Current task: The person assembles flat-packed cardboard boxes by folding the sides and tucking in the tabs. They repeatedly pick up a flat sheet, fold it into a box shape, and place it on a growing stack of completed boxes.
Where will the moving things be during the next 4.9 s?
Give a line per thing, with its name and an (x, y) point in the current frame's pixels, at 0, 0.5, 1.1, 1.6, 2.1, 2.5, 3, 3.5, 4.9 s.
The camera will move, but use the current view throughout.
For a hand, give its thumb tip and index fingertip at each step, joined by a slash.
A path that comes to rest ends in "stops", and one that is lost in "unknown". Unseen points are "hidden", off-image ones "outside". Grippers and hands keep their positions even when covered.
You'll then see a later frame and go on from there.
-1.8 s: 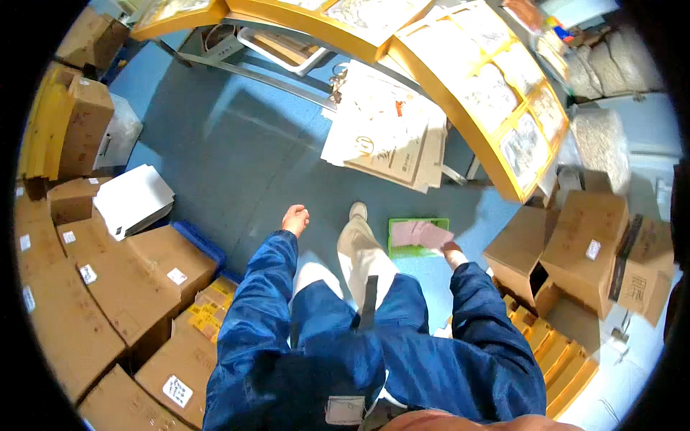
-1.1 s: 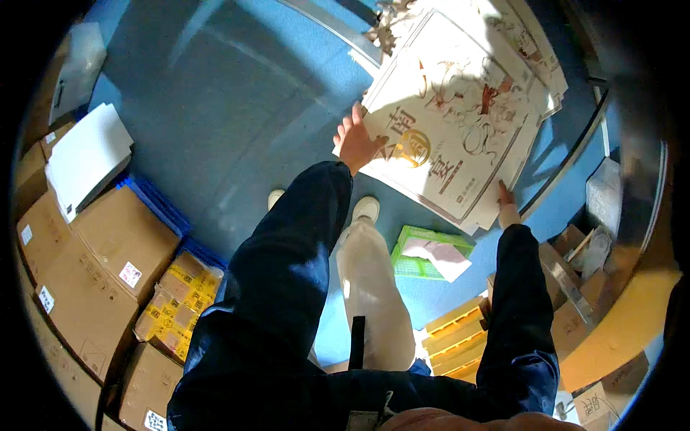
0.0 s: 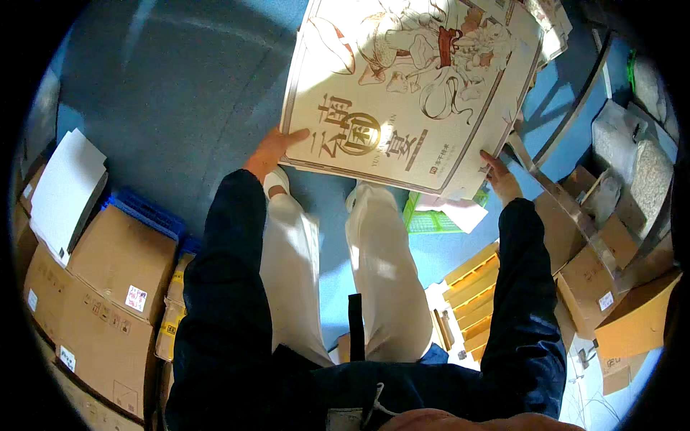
stack of flat printed cream boxes: (404, 86) (470, 108) (84, 247) (67, 207) (81, 189) (51, 191) (60, 182) (84, 190) (91, 191)
left hand: (307, 132)/(307, 128) (343, 171)/(313, 142) (234, 182)/(239, 168) (253, 150)/(250, 131) (248, 166)/(244, 138) (236, 152)/(223, 128) (235, 163)/(241, 137) (245, 158)/(233, 132) (245, 156)/(224, 130)
right hand: (486, 163)/(484, 154) (436, 247)/(454, 226) (317, 252)/(317, 214) (251, 159)/(259, 104) (247, 125)/(260, 92) (277, 40)/outside (305, 38)/(300, 10) (310, 197)/(297, 128) (329, 178)/(322, 103)

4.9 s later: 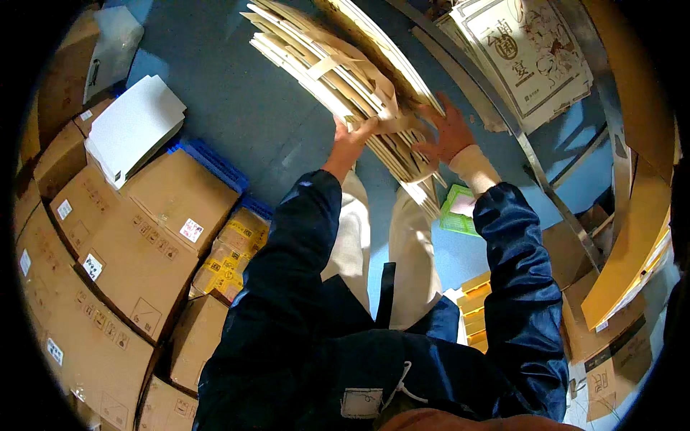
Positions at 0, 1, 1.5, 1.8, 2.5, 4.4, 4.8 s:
stack of flat printed cream boxes: (350, 92) (348, 93) (356, 93) (356, 91) (363, 96) (380, 102) (377, 80)
left hand: (374, 122)/(354, 105) (372, 122)/(352, 105) (366, 128)/(347, 117) (368, 124)/(349, 110) (371, 118)/(357, 104) (381, 119)/(338, 98) (384, 118)/(351, 103)
right hand: (419, 147)/(423, 106) (413, 150)/(420, 108) (446, 128)/(436, 98) (422, 150)/(428, 119) (413, 165)/(428, 125) (429, 157)/(441, 126) (426, 156)/(427, 133)

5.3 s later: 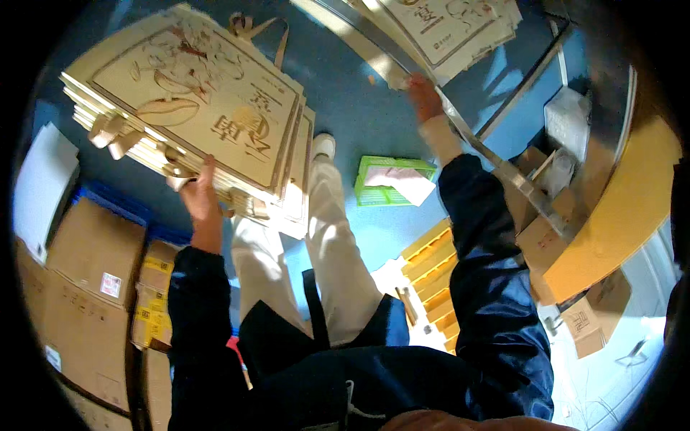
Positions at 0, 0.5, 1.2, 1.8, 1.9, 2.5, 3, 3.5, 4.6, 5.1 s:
stack of flat printed cream boxes: (194, 113) (212, 126) (209, 122) (207, 121) (206, 123) (204, 123) (220, 67) (289, 4) (186, 59) (186, 59)
printed cream gift box with ribbon handles: hidden hidden hidden hidden hidden hidden outside (459, 83) (276, 121) (106, 274)
left hand: (211, 161)/(188, 153) (197, 170)/(193, 171) (196, 173)/(192, 177) (198, 174)/(191, 179) (197, 174)/(191, 178) (196, 177)/(190, 177) (269, 87)/(223, 81) (312, 36)/(302, 45) (228, 234)/(231, 227) (261, 337)/(185, 295)
right hand: (402, 94)/(403, 81) (451, 83)/(450, 72) (446, 78)/(449, 60) (438, 75)/(442, 57) (437, 75)/(442, 58) (428, 64)/(437, 48) (497, 62)/(504, 49) (508, 233)/(498, 222) (411, 122)/(416, 115) (282, 351)/(267, 321)

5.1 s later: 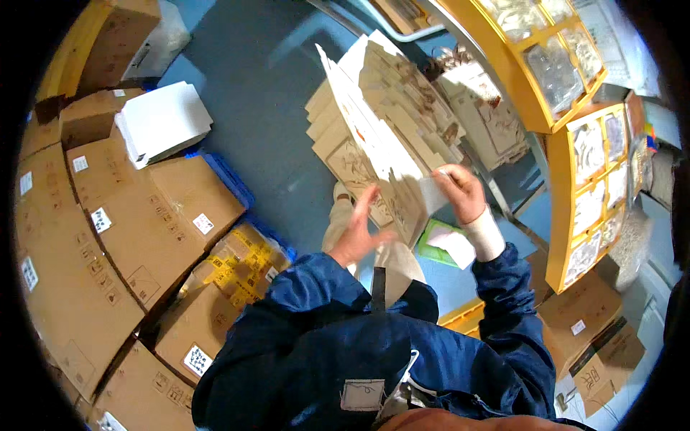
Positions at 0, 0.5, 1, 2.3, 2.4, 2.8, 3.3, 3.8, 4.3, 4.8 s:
printed cream gift box with ribbon handles: (379, 145) (192, 223) (295, 302) (316, 302) (304, 302) (292, 315) (309, 285) (314, 281) (308, 262) (319, 293)
left hand: (390, 230)/(371, 189) (145, 274)/(147, 248) (97, 287)/(104, 271) (113, 273)/(132, 244) (116, 278)/(130, 251) (76, 278)/(95, 241) (128, 245)/(122, 215) (96, 255)/(89, 218) (106, 242)/(111, 219) (135, 206)/(145, 195)
right hand: (435, 181)/(430, 177) (375, 208)/(380, 146) (593, 140)/(554, 126) (553, 116)/(573, 43) (538, 103)/(537, 33) (545, 102)/(509, 55) (493, 108)/(463, 52) (498, 152)/(455, 86) (488, 146)/(458, 98) (513, 127)/(471, 105)

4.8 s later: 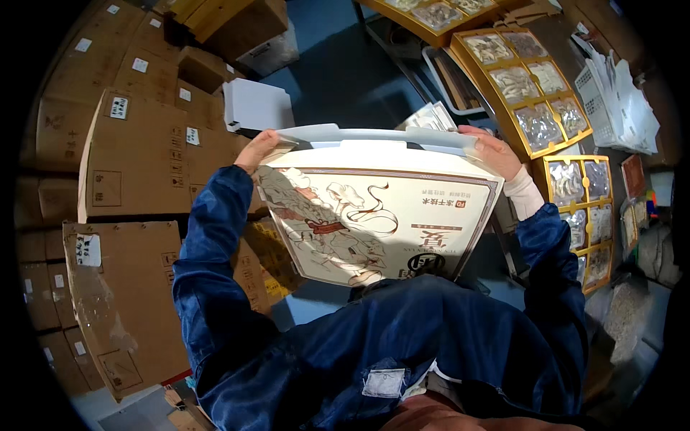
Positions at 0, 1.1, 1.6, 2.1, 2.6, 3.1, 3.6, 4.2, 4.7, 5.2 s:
printed cream gift box with ribbon handles: (375, 215) (376, 218) (357, 171) (339, 155) (322, 204) (316, 202) (329, 201) (316, 200) stops
printed cream gift box with ribbon handles: hidden hidden hidden hidden (403, 192) (403, 192) (403, 192) (403, 192) (415, 204) (417, 217)
left hand: (279, 139)/(286, 137) (308, 148)/(305, 145) (285, 175)/(279, 114) (256, 204)/(265, 197) (297, 209)/(303, 210) (295, 206)/(298, 208) (306, 211)/(308, 212) (295, 202)/(295, 202) (285, 212)/(278, 203) (298, 224)/(295, 210)
right hand: (479, 146)/(464, 138) (451, 168)/(446, 149) (518, 126)/(518, 99) (414, 172)/(413, 145) (323, 217)/(321, 211) (338, 207)/(338, 202) (320, 195)/(318, 194) (388, 168)/(386, 169) (454, 218)/(460, 216) (461, 241)/(466, 243)

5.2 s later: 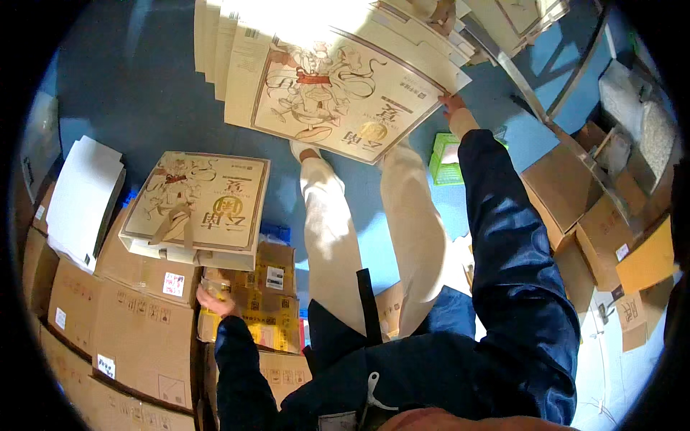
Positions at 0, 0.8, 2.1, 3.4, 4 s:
printed cream gift box with ribbon handles: (340, 92) (372, 271) (333, 284) (239, 352) (315, 359)
left hand: (218, 289)/(198, 284) (110, 264)/(98, 240) (150, 356)/(144, 306) (192, 429)/(180, 390) (117, 376)/(120, 335)

